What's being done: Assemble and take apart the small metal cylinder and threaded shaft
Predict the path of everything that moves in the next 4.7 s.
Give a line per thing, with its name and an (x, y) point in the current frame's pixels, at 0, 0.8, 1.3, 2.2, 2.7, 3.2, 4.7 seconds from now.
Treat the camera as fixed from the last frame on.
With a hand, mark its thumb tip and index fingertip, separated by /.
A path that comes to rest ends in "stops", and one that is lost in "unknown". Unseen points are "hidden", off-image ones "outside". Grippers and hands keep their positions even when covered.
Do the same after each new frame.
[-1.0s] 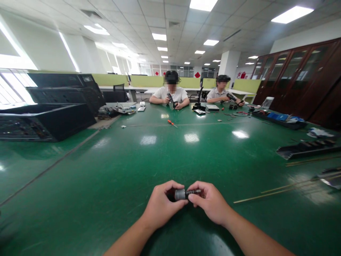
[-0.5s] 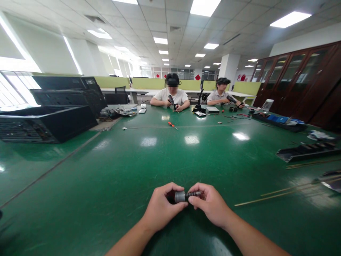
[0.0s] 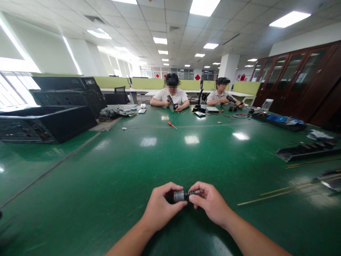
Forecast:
threaded metal shaft: (194, 192) (195, 191) (196, 190) (196, 188) (196, 188) (196, 187) (198, 185)
right hand: (189, 197)/(190, 196) (190, 195)/(191, 195) (190, 193)/(192, 194) (191, 190)/(192, 192) (192, 190)/(193, 191) (192, 188)/(193, 191) (194, 186)/(194, 189)

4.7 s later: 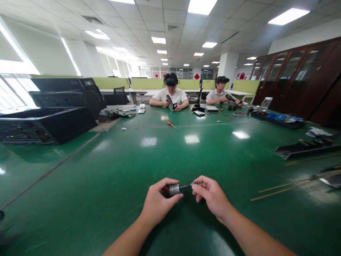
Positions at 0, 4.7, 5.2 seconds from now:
small metal cylinder with dark base: (174, 189) (123, 189) (175, 194)
threaded metal shaft: (197, 183) (130, 182) (188, 191)
left hand: (182, 194)/(179, 185) (133, 194)/(127, 183) (180, 201)/(183, 191)
right hand: (192, 184)/(192, 187) (185, 205)/(180, 197) (189, 204)/(184, 191)

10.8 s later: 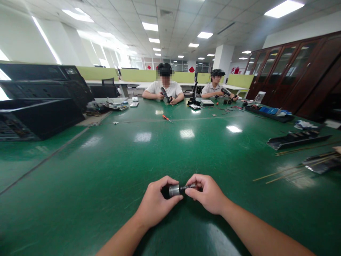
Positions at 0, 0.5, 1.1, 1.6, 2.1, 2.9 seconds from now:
threaded metal shaft: (191, 186) (191, 185) (192, 183) (192, 182) (193, 181) (197, 177)
left hand: (179, 196)/(178, 187) (179, 195)/(177, 187) (179, 193)/(176, 186) (177, 191)/(176, 184) (177, 191)/(175, 184) (177, 189)/(174, 182)
right hand: (186, 192)/(187, 189) (187, 191)/(187, 188) (188, 188)/(188, 186) (189, 186)/(190, 185) (189, 185)/(190, 183) (191, 181)/(192, 180)

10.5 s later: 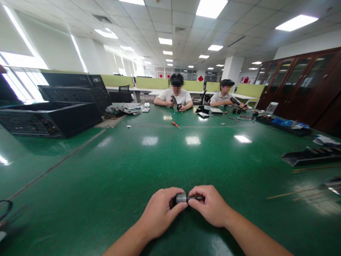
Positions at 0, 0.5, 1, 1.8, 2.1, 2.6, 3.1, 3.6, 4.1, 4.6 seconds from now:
right hand: (189, 202)/(188, 204) (190, 202)/(190, 204) (192, 201)/(191, 203) (192, 200)/(192, 201) (191, 200)/(192, 201) (191, 200)/(192, 199) stops

